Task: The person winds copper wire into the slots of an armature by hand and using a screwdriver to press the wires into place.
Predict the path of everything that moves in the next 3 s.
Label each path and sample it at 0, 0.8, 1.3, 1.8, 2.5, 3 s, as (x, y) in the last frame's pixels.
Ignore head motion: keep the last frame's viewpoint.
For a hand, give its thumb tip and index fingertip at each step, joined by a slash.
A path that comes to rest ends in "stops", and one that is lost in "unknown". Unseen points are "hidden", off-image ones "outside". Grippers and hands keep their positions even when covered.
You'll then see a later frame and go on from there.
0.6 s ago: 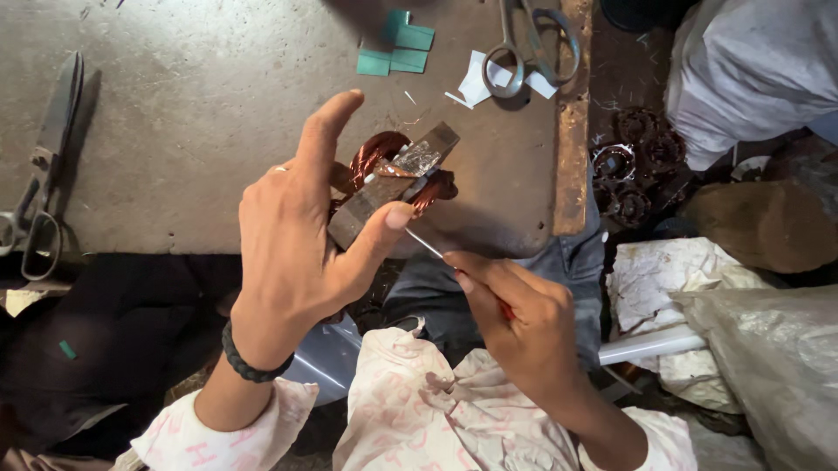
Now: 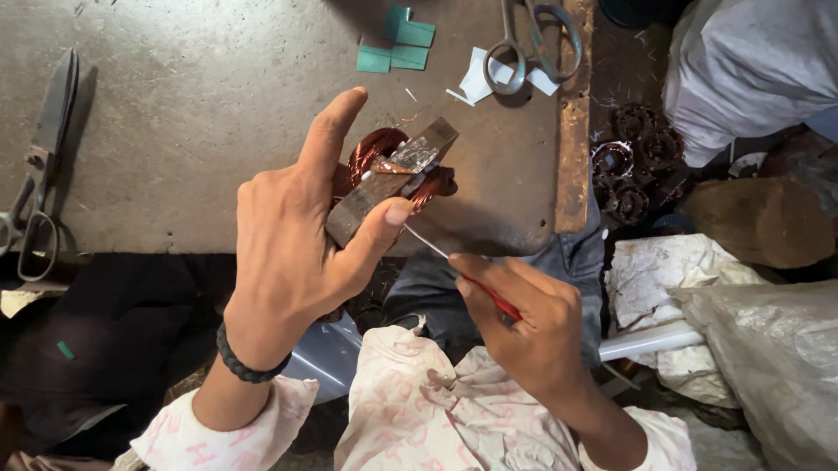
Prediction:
stator core with copper windings: (390, 181) (382, 174) (381, 155) (450, 152) (454, 160) (371, 154)
red-handled screwdriver: (474, 280) (419, 240) (407, 220) (519, 249) (453, 205) (434, 203)
left hand: (414, 200)/(354, 88) (371, 178)/(358, 119) (364, 100)/(365, 73) (487, 119)/(471, 95) (502, 122)/(479, 84) (338, 68)/(359, 37)
right hand: (464, 278)/(459, 255) (419, 254)/(429, 248) (411, 240)/(417, 227) (510, 247)/(521, 242) (453, 220)/(454, 212) (454, 226)/(453, 221)

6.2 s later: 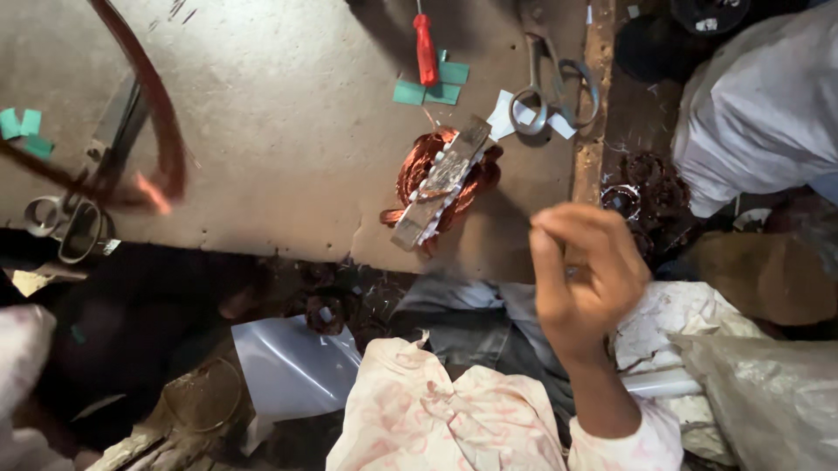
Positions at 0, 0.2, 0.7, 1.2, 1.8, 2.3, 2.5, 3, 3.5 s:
stator core with copper windings: (441, 182) (441, 182) (441, 182) (441, 182) (441, 182) (444, 173) (444, 200) stops
loop coil of copper wire: (111, 118) (208, 208) (372, 319) (400, 345) (524, 324) (625, 290) (603, 278) (507, 227) (500, 219)
left hand: outside/(127, 8) (157, 159)/(196, 186) (177, 276)/(238, 274) (262, 291)/(286, 321) (432, 298)/(465, 313) (406, 247)/(366, 145) (423, 273)/(370, 174) (332, 226)/(342, 204) (360, 243)/(384, 212)
right hand: (541, 228)/(544, 220) (478, 335)/(512, 263) (528, 388)/(499, 352) (563, 359)/(531, 355) (523, 307)/(584, 268) (621, 311)/(682, 277) (604, 297)/(664, 264) (508, 243)/(562, 213) (475, 254)/(511, 209)

